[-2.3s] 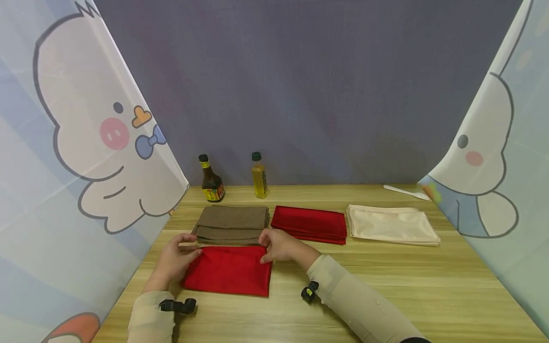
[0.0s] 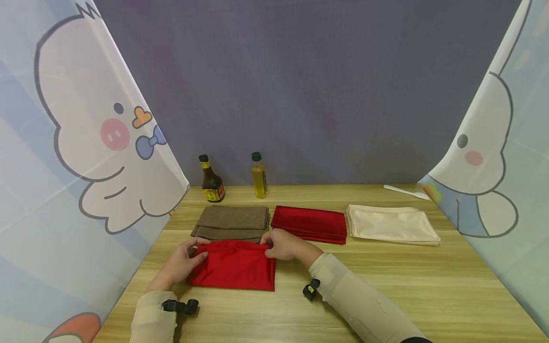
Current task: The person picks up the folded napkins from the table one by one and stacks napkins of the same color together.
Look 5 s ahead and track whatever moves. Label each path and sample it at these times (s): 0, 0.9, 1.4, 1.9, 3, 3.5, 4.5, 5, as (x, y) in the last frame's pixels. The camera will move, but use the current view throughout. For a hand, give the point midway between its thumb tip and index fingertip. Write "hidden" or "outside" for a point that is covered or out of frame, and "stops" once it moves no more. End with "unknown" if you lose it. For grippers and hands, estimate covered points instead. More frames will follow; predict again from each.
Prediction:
folded red satin napkin: (232, 265) (234, 260) (235, 256) (238, 255) (255, 240) (264, 231) (282, 218) (288, 217)
left hand: (204, 253) (200, 247) (200, 245) (204, 244) (218, 229) (229, 218) (247, 205) (254, 203)
right hand: (262, 258) (259, 248) (257, 241) (261, 241) (280, 226) (292, 217) (311, 204) (317, 203)

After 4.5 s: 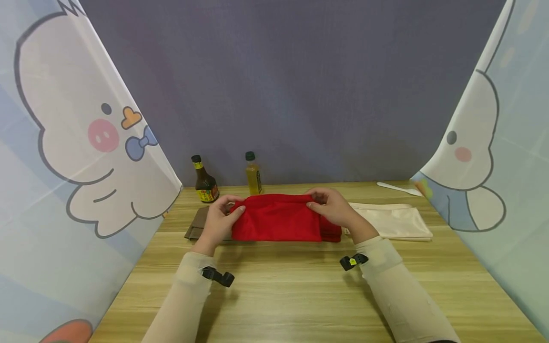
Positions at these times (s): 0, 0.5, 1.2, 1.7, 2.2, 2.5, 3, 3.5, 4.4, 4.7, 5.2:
folded red satin napkin: (276, 218) (283, 216) (292, 214) (295, 214) (299, 215) (301, 216) (303, 219) stops
left hand: (241, 205) (249, 203) (258, 201) (262, 201) (264, 203) (268, 204) (269, 207) (273, 209) (281, 218) stops
right hand: (306, 203) (311, 202) (319, 200) (323, 201) (325, 202) (327, 203) (328, 206) (328, 208) (326, 212) stops

